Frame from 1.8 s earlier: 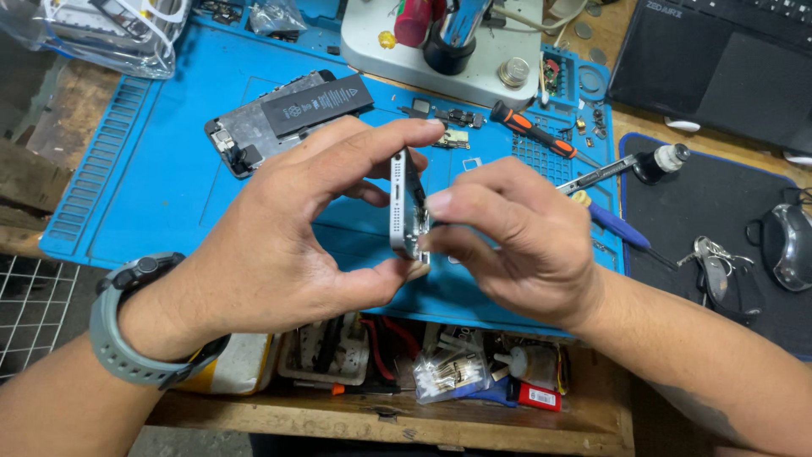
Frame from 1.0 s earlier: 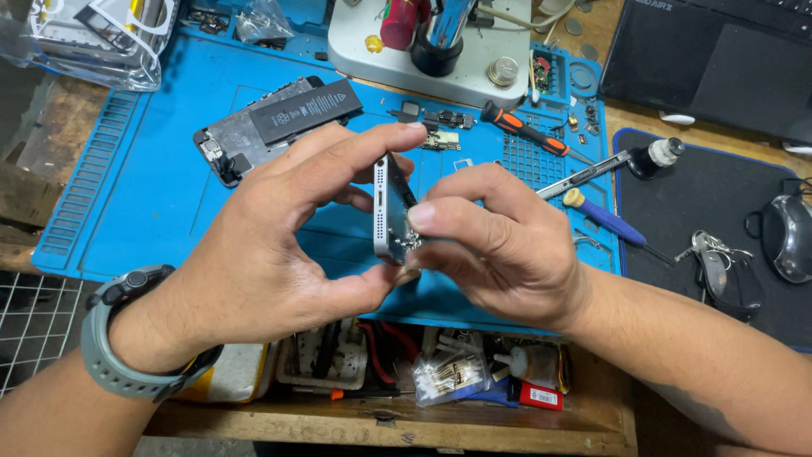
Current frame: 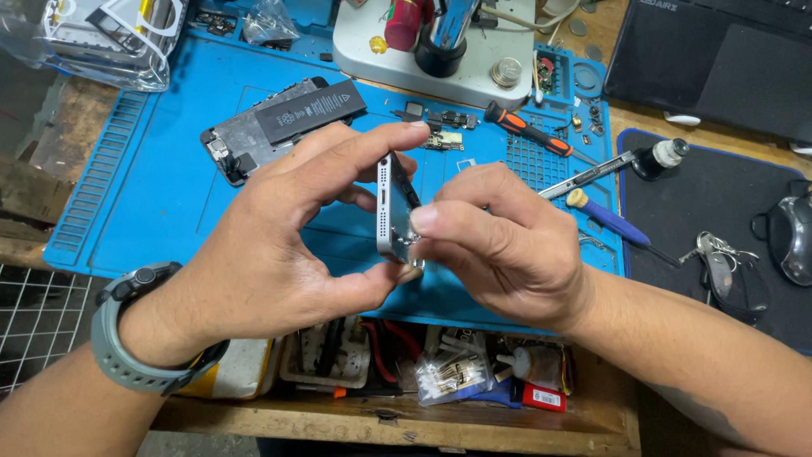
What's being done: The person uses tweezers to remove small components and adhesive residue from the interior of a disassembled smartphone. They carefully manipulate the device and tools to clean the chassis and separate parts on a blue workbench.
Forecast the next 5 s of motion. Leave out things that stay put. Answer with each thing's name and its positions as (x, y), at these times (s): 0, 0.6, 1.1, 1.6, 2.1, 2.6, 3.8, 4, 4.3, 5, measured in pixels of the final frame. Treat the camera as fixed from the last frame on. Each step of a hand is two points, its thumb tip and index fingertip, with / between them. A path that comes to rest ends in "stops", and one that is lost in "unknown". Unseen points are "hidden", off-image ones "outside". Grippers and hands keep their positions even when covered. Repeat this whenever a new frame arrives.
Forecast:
metal smartphone chassis: (397, 209) (398, 212) (398, 213) (404, 236) (418, 252) (412, 225) (417, 218) stops
black precision screwdriver with yellow cap: hidden (430, 219) (435, 218) (506, 170) (559, 122) (563, 136) (519, 167) (519, 168) (516, 159) (519, 158)
left hand: (399, 274)/(421, 134) (406, 270)/(431, 125) (404, 273)/(430, 131) (394, 296)/(429, 173) (408, 303)/(438, 196) (411, 274)/(420, 162) (417, 268)/(431, 142) stops
right hand: (418, 244)/(414, 207) (431, 237)/(427, 190) (432, 231)/(438, 178) (492, 194)/(545, 100) (551, 126)/(554, 112) (558, 137)/(559, 125) (510, 180)/(526, 151) (507, 182)/(524, 153) (517, 166)/(528, 139) (517, 160)/(525, 142)

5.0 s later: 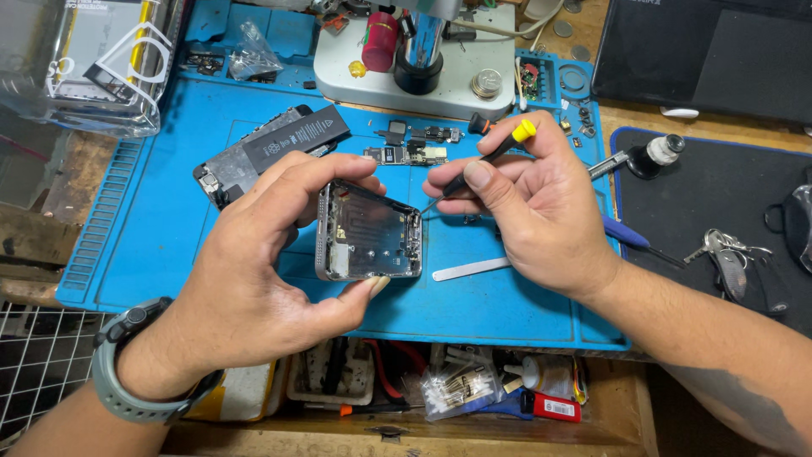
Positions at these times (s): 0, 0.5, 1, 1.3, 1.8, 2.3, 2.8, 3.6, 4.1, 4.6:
metal smartphone chassis: (368, 232) (367, 233) (363, 227) (359, 223) (358, 226) (365, 260) (358, 240) (352, 240) (379, 281) (384, 295)
black precision screwdriver with yellow cap: (480, 166) (481, 179) (490, 174) (489, 189) (495, 187) (471, 241) (438, 248) (461, 235) (466, 230) (463, 245)
left hand: (375, 285)/(373, 161) (373, 282)/(370, 162) (368, 279)/(362, 163) (360, 277)/(353, 165) (362, 280)/(355, 170) (377, 308)/(378, 188) (367, 293)/(360, 175) (346, 286)/(349, 197) (397, 331)/(378, 235) (427, 335)/(364, 272)
right hand: (476, 169)/(485, 150) (473, 190)/(487, 164) (478, 183)/(495, 160) (476, 201)/(494, 174) (476, 202)/(498, 170) (459, 255)/(497, 211) (436, 260)/(455, 229) (452, 249)/(480, 209) (454, 246)/(478, 202) (460, 256)/(495, 214)

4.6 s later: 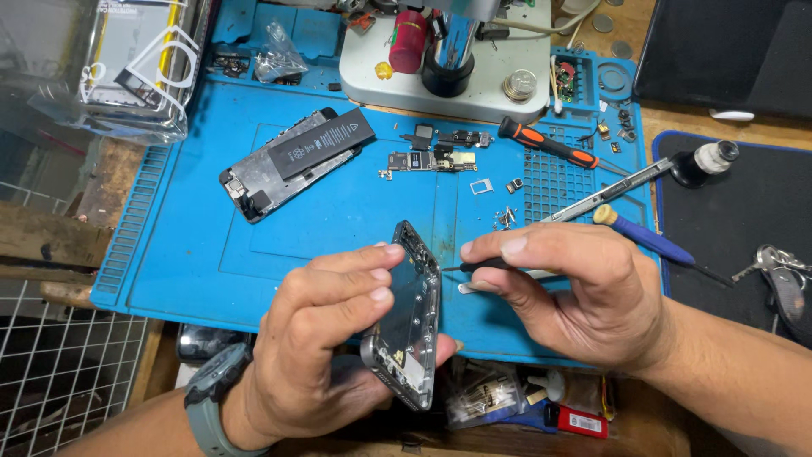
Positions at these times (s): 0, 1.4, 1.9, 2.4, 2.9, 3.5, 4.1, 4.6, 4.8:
metal smartphone chassis: (406, 315) (388, 292) (388, 273) (397, 274) (394, 269) stops
black precision screwdriver with yellow cap: (490, 263) hidden (600, 264) (538, 265) (444, 266) (446, 267) (445, 275) (444, 283) (442, 282)
left hand: (449, 354)/(387, 296) (434, 326)/(366, 248) (428, 326)/(374, 209) (431, 327)/(388, 198) (426, 324)/(388, 197) (425, 326)/(388, 201) (419, 323)/(385, 204) stops
right hand: (486, 272)/(525, 234) (567, 300)/(552, 255) (602, 283)/(606, 251) (470, 290)/(470, 251) (452, 286)/(466, 257) (454, 290)/(468, 256) (457, 300)/(452, 267) (458, 312)/(451, 282) (457, 310)/(448, 282)

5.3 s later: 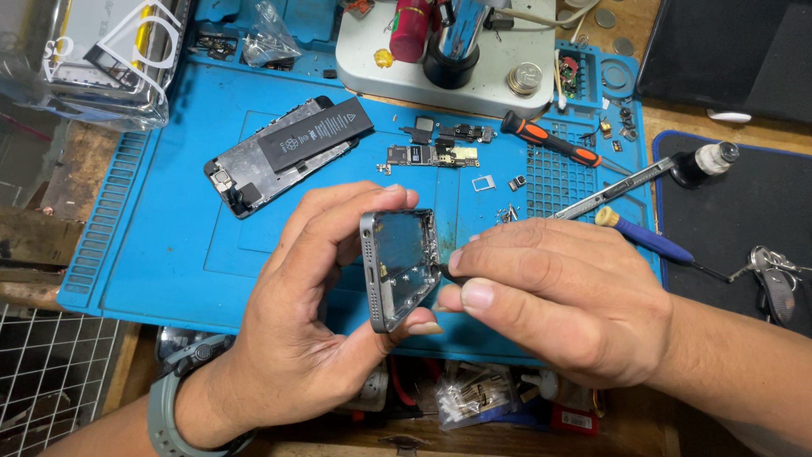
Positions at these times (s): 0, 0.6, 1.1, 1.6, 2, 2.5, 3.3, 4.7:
black precision screwdriver with yellow cap: (457, 278) hidden hidden hidden hidden (476, 247) (475, 263) (468, 265)
right hand: (468, 311)/(464, 281) (452, 318)/(451, 290) (438, 309)/(429, 285) (438, 290)/(443, 274) (450, 287)/(435, 283) (468, 267)/(496, 230) (470, 267)/(513, 246) (459, 273)/(504, 253)

